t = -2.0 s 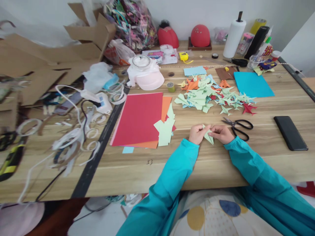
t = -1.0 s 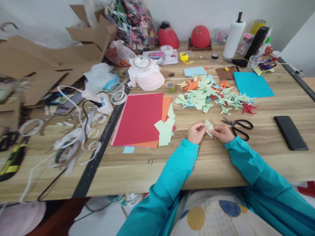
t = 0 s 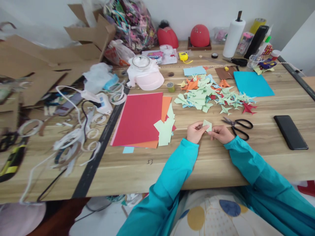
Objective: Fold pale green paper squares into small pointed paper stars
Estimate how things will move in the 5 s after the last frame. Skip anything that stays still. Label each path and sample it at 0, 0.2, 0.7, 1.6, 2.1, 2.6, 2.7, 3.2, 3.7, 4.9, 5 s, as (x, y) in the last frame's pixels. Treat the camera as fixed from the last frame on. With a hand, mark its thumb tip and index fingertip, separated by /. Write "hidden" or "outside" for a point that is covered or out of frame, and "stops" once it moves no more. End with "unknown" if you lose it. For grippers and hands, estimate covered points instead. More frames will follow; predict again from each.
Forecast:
left hand: (211, 127)/(208, 125) (213, 130)/(210, 127) (211, 127)/(208, 128) (210, 125)/(208, 131) (212, 128)/(210, 127) (211, 127)/(208, 130) (211, 127)/(208, 129) (210, 125)/(208, 129) (212, 130)/(209, 127) (213, 129)/(212, 129) (213, 129)/(212, 129)
right hand: (207, 133)/(212, 138) (208, 133)/(212, 138) (209, 131)/(213, 136) (210, 134)/(212, 138) (207, 135)/(213, 140) (207, 135)/(212, 141) (207, 135)/(212, 141) (207, 134)/(212, 139) (207, 135)/(212, 141) (214, 124)/(215, 133) (213, 125)/(215, 132)

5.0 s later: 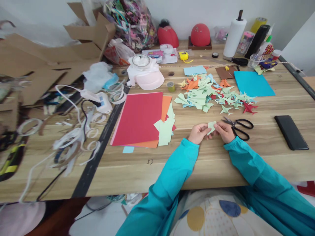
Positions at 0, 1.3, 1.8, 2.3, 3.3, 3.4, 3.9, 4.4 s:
pale green folded paper star: (212, 127) (217, 132) (217, 130) (217, 128) stops
left hand: (214, 129)/(213, 129) (218, 133)/(215, 138) (218, 133)/(214, 138) (217, 133)/(213, 137) (215, 131)/(212, 135) (216, 131)/(213, 135) (216, 132)/(215, 135) (219, 134)/(217, 138)
right hand: (213, 125)/(215, 132) (214, 125)/(218, 132) (212, 127)/(217, 135) (212, 129)/(217, 137) (217, 123)/(220, 134) (217, 123)/(220, 134) (215, 125)/(218, 135) (214, 127)/(219, 137)

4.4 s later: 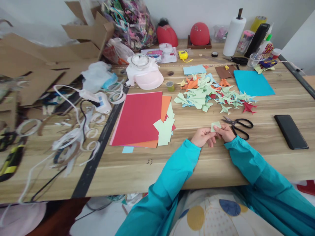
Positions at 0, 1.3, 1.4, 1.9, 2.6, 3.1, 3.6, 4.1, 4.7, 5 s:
pale green folded paper star: (216, 127) (218, 133) (218, 133) (216, 127) (215, 125) (214, 127) (212, 125) stops
left hand: (219, 133)/(217, 137) (218, 133)/(216, 140) (218, 133)/(216, 140) (216, 130)/(215, 136) (212, 126)/(211, 133) (213, 129)/(213, 124) (211, 128)/(209, 120) (212, 129)/(209, 123) stops
right hand: (214, 126)/(218, 137) (214, 126)/(218, 133) (215, 125)/(219, 132) (214, 126)/(216, 134) (216, 123)/(218, 131) (216, 123)/(217, 132) (214, 128)/(215, 131) (214, 124)/(215, 133) (215, 123)/(216, 130) (215, 123)/(216, 130)

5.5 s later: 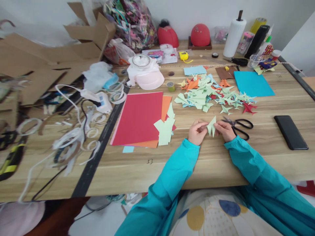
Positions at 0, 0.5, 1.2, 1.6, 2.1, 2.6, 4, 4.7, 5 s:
pale green folded paper star: (212, 126) (211, 126) (211, 127) (211, 127) (210, 129) (214, 136) (212, 135) (213, 135) (209, 127)
left hand: (208, 129)/(209, 125) (210, 128)/(211, 125) (211, 128)/(208, 124) (210, 127)/(207, 124) (212, 129)/(208, 126) (217, 134)/(211, 129) (215, 129)/(215, 134) (219, 135)/(216, 136) (211, 126)/(209, 126)
right hand: (214, 124)/(215, 131) (213, 127)/(211, 124) (212, 129)/(212, 118) (212, 127)/(213, 129) (212, 128)/(213, 130) (213, 126)/(213, 127) stops

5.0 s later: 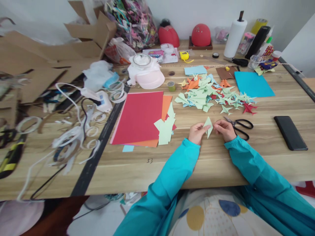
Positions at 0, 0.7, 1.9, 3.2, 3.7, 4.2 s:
left hand: (211, 126)/(209, 126) (209, 126)/(210, 126) (209, 126)/(207, 119) (209, 125)/(208, 122) (206, 123)/(205, 117) (207, 123)/(207, 120)
right hand: (214, 125)/(215, 127) (212, 127)/(215, 132) (210, 130)/(211, 125) (208, 131)/(209, 133) (212, 127)/(209, 124) (211, 129)/(209, 124)

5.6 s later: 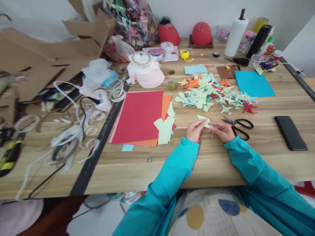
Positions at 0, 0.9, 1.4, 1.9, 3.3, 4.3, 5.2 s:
left hand: (207, 123)/(207, 120) (208, 125)/(207, 121) (207, 123)/(207, 120) (208, 125)/(209, 122) (212, 128)/(210, 124) stops
right hand: (211, 129)/(207, 124) (210, 130)/(207, 127) (211, 130)/(209, 129) (210, 130)/(209, 128) (213, 126)/(216, 129) (213, 127)/(214, 131) (212, 127)/(214, 132)

